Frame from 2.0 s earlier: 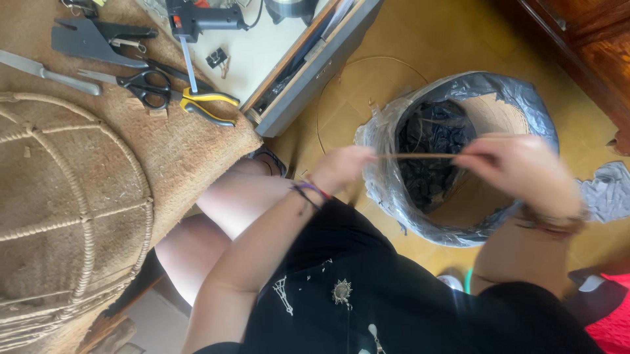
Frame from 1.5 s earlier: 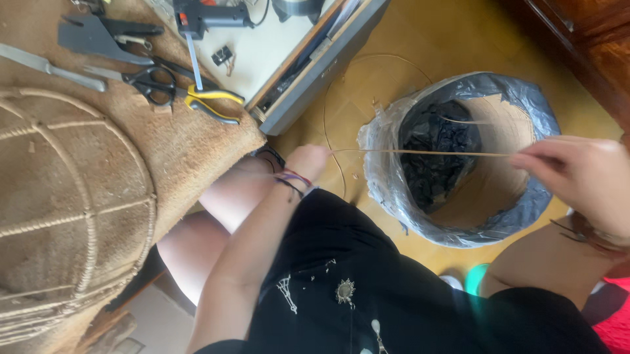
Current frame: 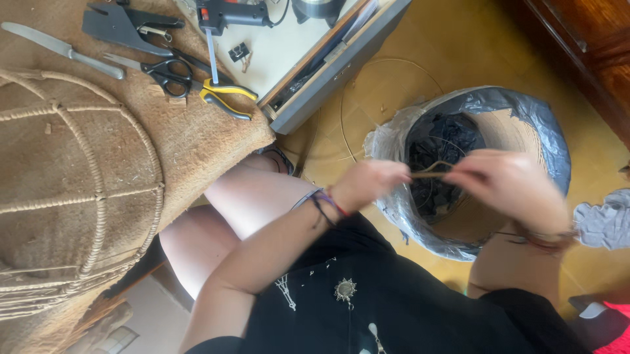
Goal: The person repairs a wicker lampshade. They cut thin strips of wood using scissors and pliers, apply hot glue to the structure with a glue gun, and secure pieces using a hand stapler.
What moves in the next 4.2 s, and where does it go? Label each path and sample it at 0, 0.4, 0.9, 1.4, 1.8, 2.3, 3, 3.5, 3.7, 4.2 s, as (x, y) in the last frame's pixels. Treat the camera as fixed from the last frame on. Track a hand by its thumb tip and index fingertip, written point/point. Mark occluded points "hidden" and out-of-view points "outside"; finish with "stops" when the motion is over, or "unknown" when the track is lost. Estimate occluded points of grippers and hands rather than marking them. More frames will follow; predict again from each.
thin wicker strip: (425, 174) (412, 171) (371, 157) (319, 165) (253, 176) (219, 162) (265, 141) (341, 162) (331, 162) (187, 192)
black-handled scissors: (157, 71) (157, 71) (157, 71) (157, 71) (157, 71) (141, 73) (289, 156) (370, 154) (363, 148) (135, 180)
left hand: (406, 178)/(405, 183) (393, 178)/(393, 181) (305, 172)/(308, 177) (294, 178)/(308, 172) (211, 182)/(250, 178) (202, 175)/(217, 182) (245, 159)/(258, 161) (321, 168)/(327, 176) (312, 166)/(320, 176) (194, 211)/(215, 208)
right hand: (449, 180)/(455, 180) (427, 177)/(438, 177) (433, 154)/(445, 156) (341, 163)/(352, 161) (270, 174)/(289, 169) (174, 87)/(156, 57) (329, 191)/(324, 171) (366, 196)/(369, 176) (364, 189)/(368, 179) (229, 171)/(216, 150)

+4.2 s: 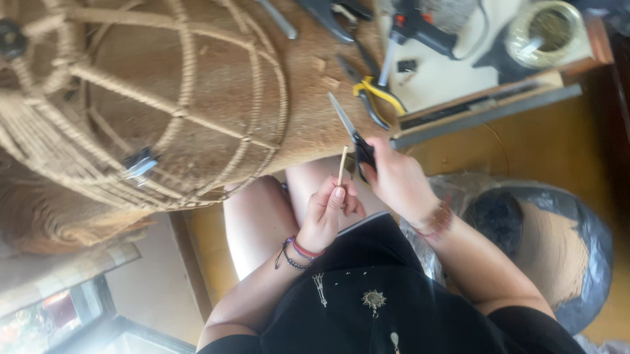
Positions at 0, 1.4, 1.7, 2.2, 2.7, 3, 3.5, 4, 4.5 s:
thin wicker strip: (343, 167) (218, 207) (223, 204) (204, 198) (184, 191) (178, 189) (176, 187) (157, 180) (130, 169)
black-handled scissors: (358, 143) outside stops
yellow-handled pliers: (366, 89) (348, 176) (301, 183) (299, 163) (285, 161) (281, 156) (282, 157) (300, 111) (269, 89)
left hand: (339, 187)/(357, 195) (205, 221)/(228, 212) (211, 218)/(234, 217) (208, 204)/(223, 205) (190, 203)/(198, 205) (183, 200)/(190, 188) (181, 198)/(183, 181) (148, 194)/(168, 184) (139, 174)/(138, 166)
right hand: (365, 167)/(371, 144) (347, 193)/(322, 176) (311, 193)/(280, 169) (304, 152)/(281, 143) (296, 153)/(266, 143) (294, 151)/(260, 136) (288, 159)/(260, 139) (299, 111)/(282, 83) (274, 72)/(271, 59)

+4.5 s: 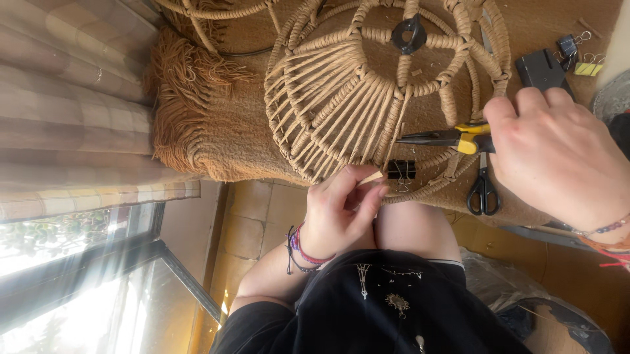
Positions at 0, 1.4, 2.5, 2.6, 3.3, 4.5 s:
thin wicker strip: (370, 179) (390, 161) (391, 154) (392, 156) (376, 162) (293, 176)
yellow-handled pliers: (468, 139) (454, 143) (461, 134) (462, 136) (523, 173) (509, 169)
left hand: (381, 188)/(376, 178) (399, 164)/(400, 147) (404, 157)/(407, 138) (403, 157)/(410, 140) (366, 160)/(369, 162) (440, 65)/(445, 61)
right hand: (511, 140)/(516, 128) (493, 129)/(484, 123) (498, 125)/(486, 107) (500, 122)/(496, 114) (513, 180)/(531, 196) (422, 102)/(418, 107)

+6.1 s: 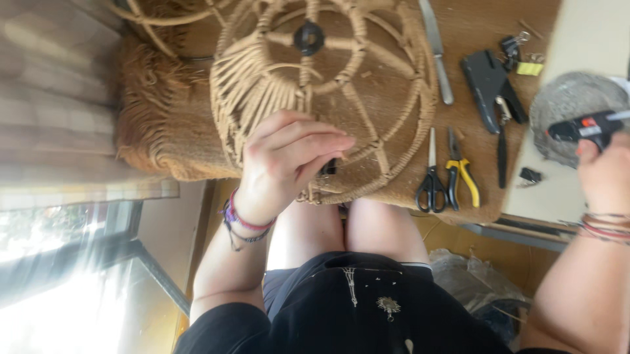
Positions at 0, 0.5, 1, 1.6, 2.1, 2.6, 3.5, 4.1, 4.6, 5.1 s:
thin wicker strip: (290, 66) (275, 69) (363, 110) (359, 103) (357, 105) (358, 105) (363, 106) (361, 123) (300, 57) (304, 68)
black hot glue gun: (586, 128) (557, 137) (506, 154) (464, 152) (460, 152) (462, 151) (458, 152) (520, 139) (547, 143) (530, 152)
left hand: (341, 148)/(350, 142) (354, 137)/(356, 121) (348, 115)/(354, 108) (347, 113)/(334, 112) (350, 114)/(333, 115) (351, 113)/(333, 116) (352, 115)/(338, 118) (351, 125)/(356, 110) (331, 137)/(338, 136) (330, 145)/(340, 139)

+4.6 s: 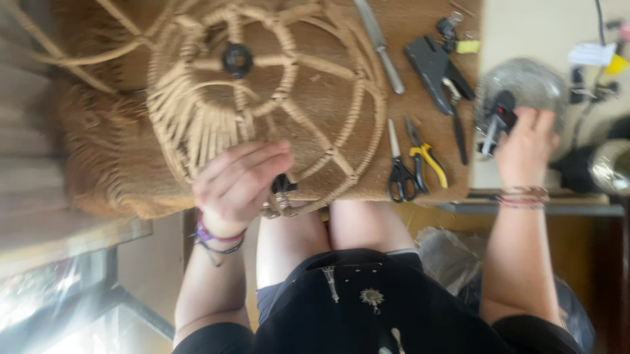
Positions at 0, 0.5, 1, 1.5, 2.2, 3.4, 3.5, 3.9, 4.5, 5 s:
thin wicker strip: (231, 85) (241, 92) (284, 128) (282, 130) (296, 122) (289, 125) (289, 125) (286, 126) (286, 131) (280, 132)
left hand: (282, 160)/(289, 157) (283, 167)/(291, 160) (262, 156)/(262, 146) (264, 177)/(258, 178) (273, 167)/(277, 154) (280, 166)/(277, 160) stops
right hand: (506, 136)/(519, 112) (309, 150)/(323, 177) (298, 157)/(303, 165) (304, 165)/(306, 171) (302, 145)/(303, 137) (293, 139)/(296, 134) (292, 139)/(296, 134) (292, 141)/(293, 138) (325, 167)/(319, 157) (418, 172)/(440, 157)

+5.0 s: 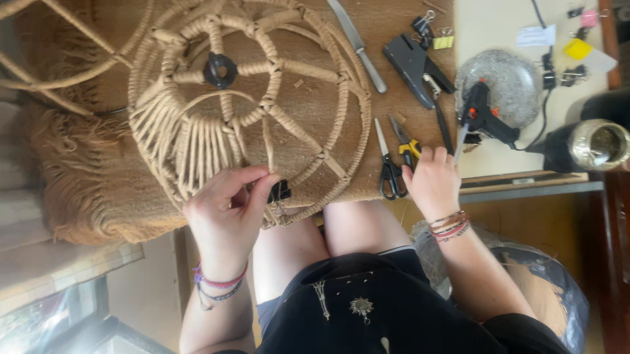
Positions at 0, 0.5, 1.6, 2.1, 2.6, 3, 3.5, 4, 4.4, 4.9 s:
thin wicker strip: (268, 143) (273, 138) (285, 137) (298, 129) (297, 127) (298, 128) (298, 128) (298, 129) (300, 128) (286, 137)
yellow-handled pliers: (408, 148) (388, 149) (344, 147) stops
left hand: (273, 173)/(265, 175) (276, 179)/(271, 178) (262, 189)/(260, 186) (246, 201)/(243, 206) (200, 204)/(198, 207) (194, 187)/(199, 167) (251, 190)/(252, 186) (193, 190)/(187, 184) (231, 197)/(232, 193) (271, 183)/(265, 175)
right hand: (407, 169)/(426, 153) (408, 148)/(391, 128) (371, 132)/(346, 126) (366, 131)/(344, 126) (364, 129)/(345, 125) (367, 131)/(344, 123) (365, 129)/(342, 123) (360, 125)/(342, 123) (368, 128)/(342, 122) (364, 134)/(339, 120)

